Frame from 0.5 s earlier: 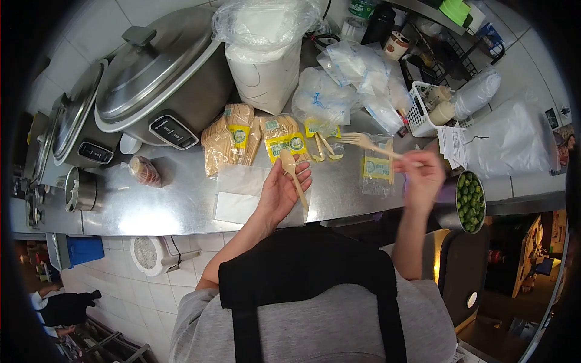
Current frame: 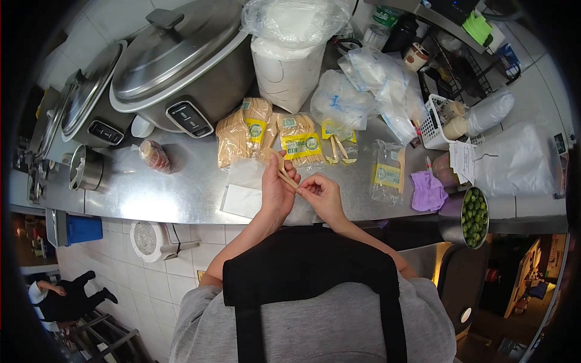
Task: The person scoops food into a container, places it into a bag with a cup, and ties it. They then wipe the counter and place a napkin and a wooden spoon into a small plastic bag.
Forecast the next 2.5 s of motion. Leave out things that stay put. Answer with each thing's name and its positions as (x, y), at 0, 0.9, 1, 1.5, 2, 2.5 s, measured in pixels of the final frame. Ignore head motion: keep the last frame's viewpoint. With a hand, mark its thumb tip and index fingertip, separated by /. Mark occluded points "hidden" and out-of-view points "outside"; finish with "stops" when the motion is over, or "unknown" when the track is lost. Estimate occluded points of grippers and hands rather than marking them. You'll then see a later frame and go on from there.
wooden spoon: (284, 176) (286, 175) (291, 169) (312, 196) (304, 188) (297, 178)
wooden fork: (288, 178) (288, 177) (294, 171) (313, 197) (306, 189) (299, 178)
small clear plastic bag: (304, 201) (304, 201) (304, 201) (296, 198) (292, 195) (288, 191)
left hand: (262, 154)/(284, 152) (258, 136)/(271, 140) (272, 136)/(282, 135) (290, 161)/(295, 159) (290, 159)/(290, 161) (281, 156)/(280, 158)
right hand: (299, 190)/(304, 187) (304, 191)/(295, 175) (316, 187)/(308, 176) (332, 205)/(329, 209) (325, 192)/(321, 191) (313, 182)/(310, 180)

